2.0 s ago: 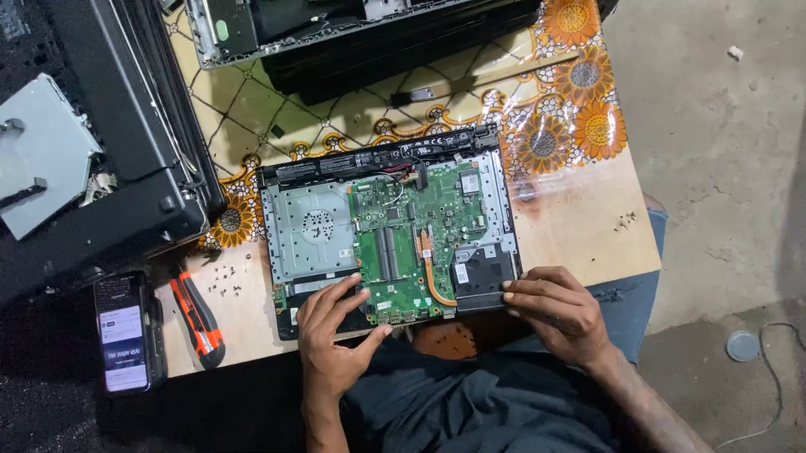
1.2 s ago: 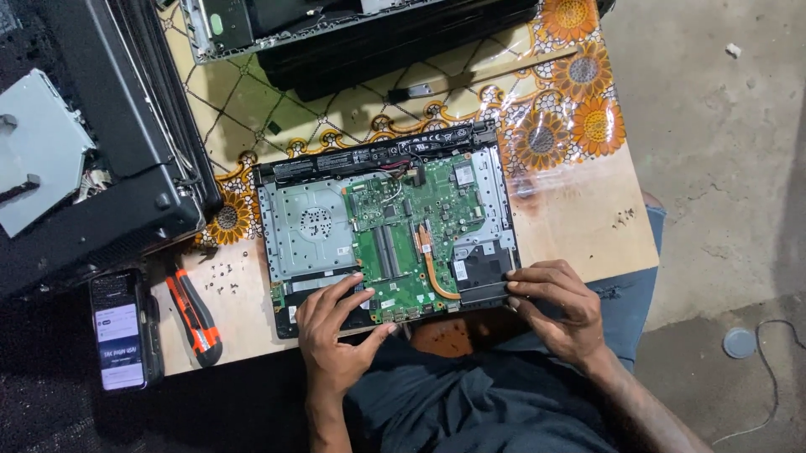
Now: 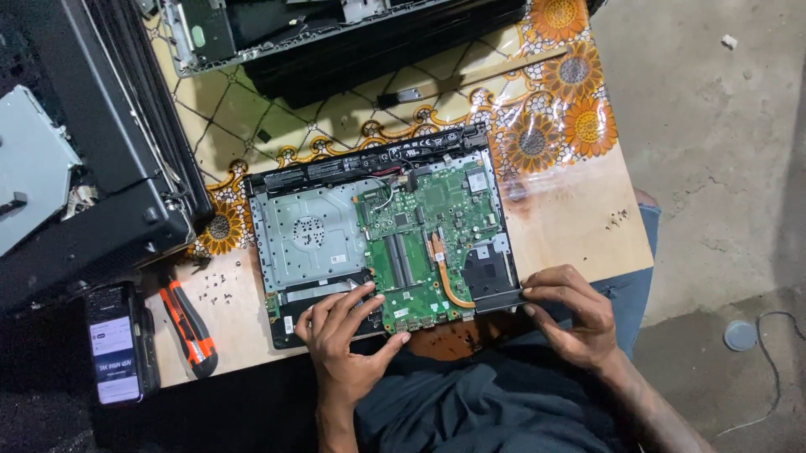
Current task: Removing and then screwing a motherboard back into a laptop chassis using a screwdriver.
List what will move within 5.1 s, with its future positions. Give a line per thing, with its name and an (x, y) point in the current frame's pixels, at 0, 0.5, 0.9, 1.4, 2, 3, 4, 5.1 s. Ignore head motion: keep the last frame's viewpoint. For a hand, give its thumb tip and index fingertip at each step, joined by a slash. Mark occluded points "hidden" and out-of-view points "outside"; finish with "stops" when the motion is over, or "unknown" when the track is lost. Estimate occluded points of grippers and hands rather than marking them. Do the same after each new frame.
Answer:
green motherboard with copper heat pipe: (427, 243) (424, 245) (419, 248) (406, 240) (405, 239) (409, 246) stops
left hand: (408, 332)/(383, 299) (400, 335)/(381, 302) (395, 340)/(378, 309) (389, 328)/(372, 296) (397, 324)/(365, 281) (396, 337)/(368, 291) stops
right hand: (526, 305)/(525, 296) (529, 306)/(533, 315) (531, 313)/(534, 320) (516, 300)/(512, 307) (505, 304)/(509, 305) (505, 313)/(516, 320) (502, 324)/(517, 322) (505, 314)/(519, 315)

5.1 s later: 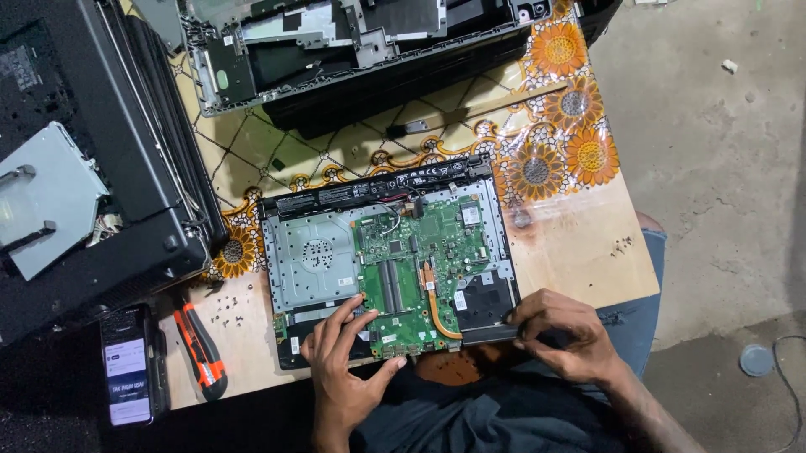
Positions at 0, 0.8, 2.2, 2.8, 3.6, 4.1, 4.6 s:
green motherboard with copper heat pipe: (419, 271) (439, 262) (471, 323) (469, 316) (497, 385) (490, 386) (463, 385)
left hand: (401, 357)/(379, 313) (419, 352)/(393, 314) (421, 366)/(407, 350) (426, 380)/(416, 367) (405, 398)/(414, 404) (398, 398)/(407, 405) (346, 414)/(362, 397)
right hand: (513, 341)/(527, 343) (538, 335)/(547, 343) (606, 336)/(607, 325) (595, 310)/(605, 279) (602, 307)/(623, 302) (594, 310)/(615, 306) (562, 353)/(566, 336)

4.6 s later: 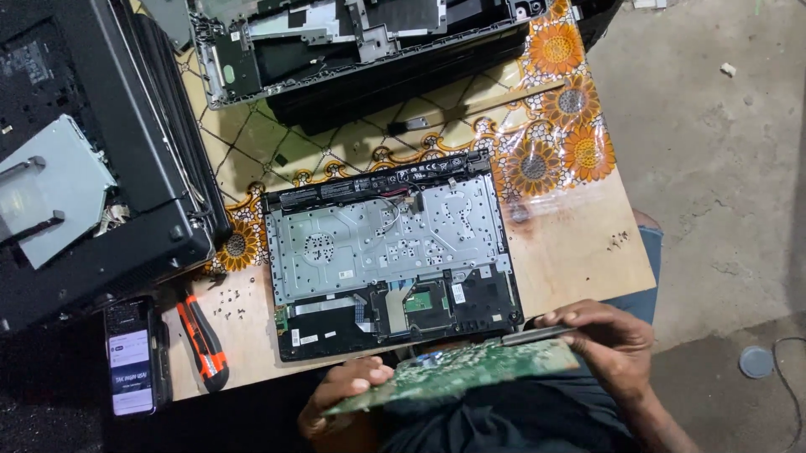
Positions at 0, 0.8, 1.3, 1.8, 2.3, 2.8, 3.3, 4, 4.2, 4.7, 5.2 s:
green motherboard with copper heat pipe: (463, 372) (438, 312) (437, 282) (436, 274) (430, 274) (431, 268) (438, 269) (441, 267) (440, 267) (437, 268) (433, 268)
left hand: (349, 399)/(365, 383) (393, 368)/(372, 342) (398, 337)/(371, 308) (396, 326)/(370, 296) (398, 334)/(358, 299) (385, 335)/(365, 304) (436, 209)/(391, 177) (419, 209)/(394, 176) (415, 231)/(386, 196) (405, 340)/(372, 291) (395, 333)/(370, 292)
right hand: (561, 342)/(565, 325) (527, 280)/(518, 239) (504, 342)/(511, 254) (497, 338)/(497, 257) (491, 339)/(490, 274) (489, 332)/(493, 261) (481, 337)/(488, 254) (488, 332)/(502, 246) (488, 328)/(502, 246) (491, 328)/(498, 247) (485, 331)/(497, 255)

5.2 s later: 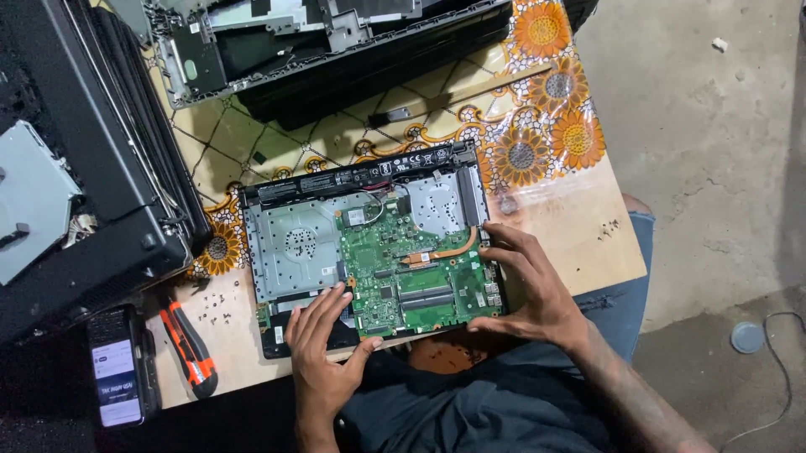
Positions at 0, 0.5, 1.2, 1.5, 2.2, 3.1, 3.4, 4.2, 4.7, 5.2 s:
green motherboard with copper heat pipe: (414, 268) (416, 266) (417, 267) (418, 266) (422, 264) (429, 263) (430, 261) (429, 262) (427, 263) (431, 272)
left hand: (379, 336)/(351, 295) (380, 337)/(363, 305) (387, 337)/(364, 306) (395, 337)/(366, 306) (415, 332)/(377, 309) (417, 330)/(383, 309) (420, 329)/(385, 306) (421, 337)/(378, 297) (405, 322)/(381, 298) (410, 334)/(383, 305)
right hand: (469, 331)/(479, 254) (472, 331)/(486, 255) (472, 329)/(485, 258) (473, 328)/(485, 253) (500, 315)/(518, 205) (506, 307)/(509, 211) (514, 296)/(510, 217) (504, 292)/(507, 222) (494, 282)/(490, 238) (502, 283)/(490, 252)

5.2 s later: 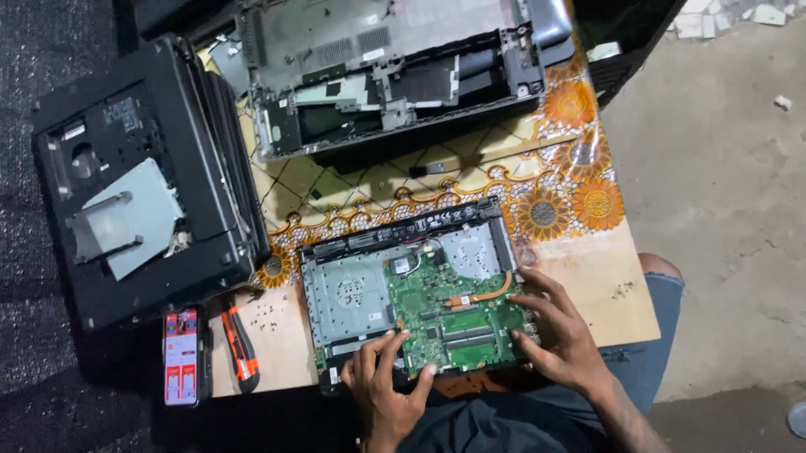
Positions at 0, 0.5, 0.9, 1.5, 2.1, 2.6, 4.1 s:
green motherboard with copper heat pipe: (455, 311) (404, 337) (408, 349) stops
open black laptop chassis with silver plate: (414, 294) (414, 294) (414, 294) (414, 294) (414, 294) (414, 294) (439, 306)
left hand: (431, 364)/(409, 335) (412, 367)/(388, 333) (338, 359)/(329, 343) (222, 332)/(190, 335) (234, 340)/(199, 331) (340, 357)/(315, 337) (366, 367)/(350, 352)
right hand: (515, 330)/(507, 300) (527, 323)/(522, 293) (532, 324)/(523, 296) (532, 328)/(521, 299) (529, 330)/(520, 302) (502, 283)/(507, 257) (547, 335)/(557, 300)

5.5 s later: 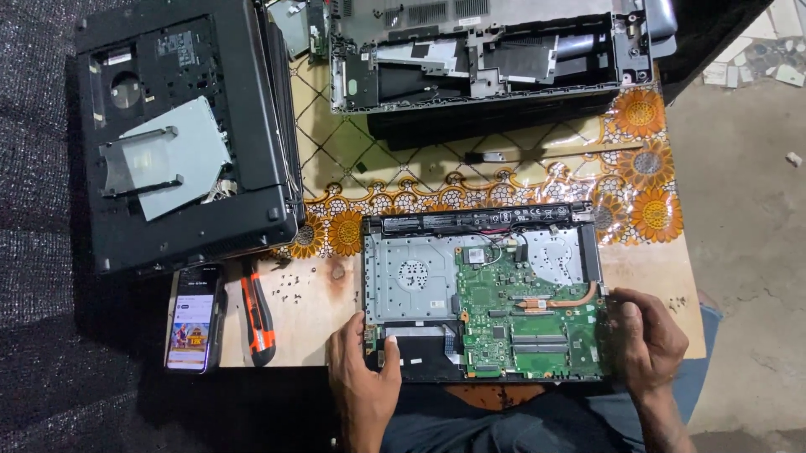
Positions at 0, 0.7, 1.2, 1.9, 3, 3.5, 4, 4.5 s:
left hand: (387, 339)/(361, 314) (389, 334)/(360, 309) (270, 345)/(229, 346) (228, 373)/(174, 361) (339, 336)/(330, 320) (386, 332)/(374, 308) (385, 330)/(370, 304) (383, 326)/(363, 302)

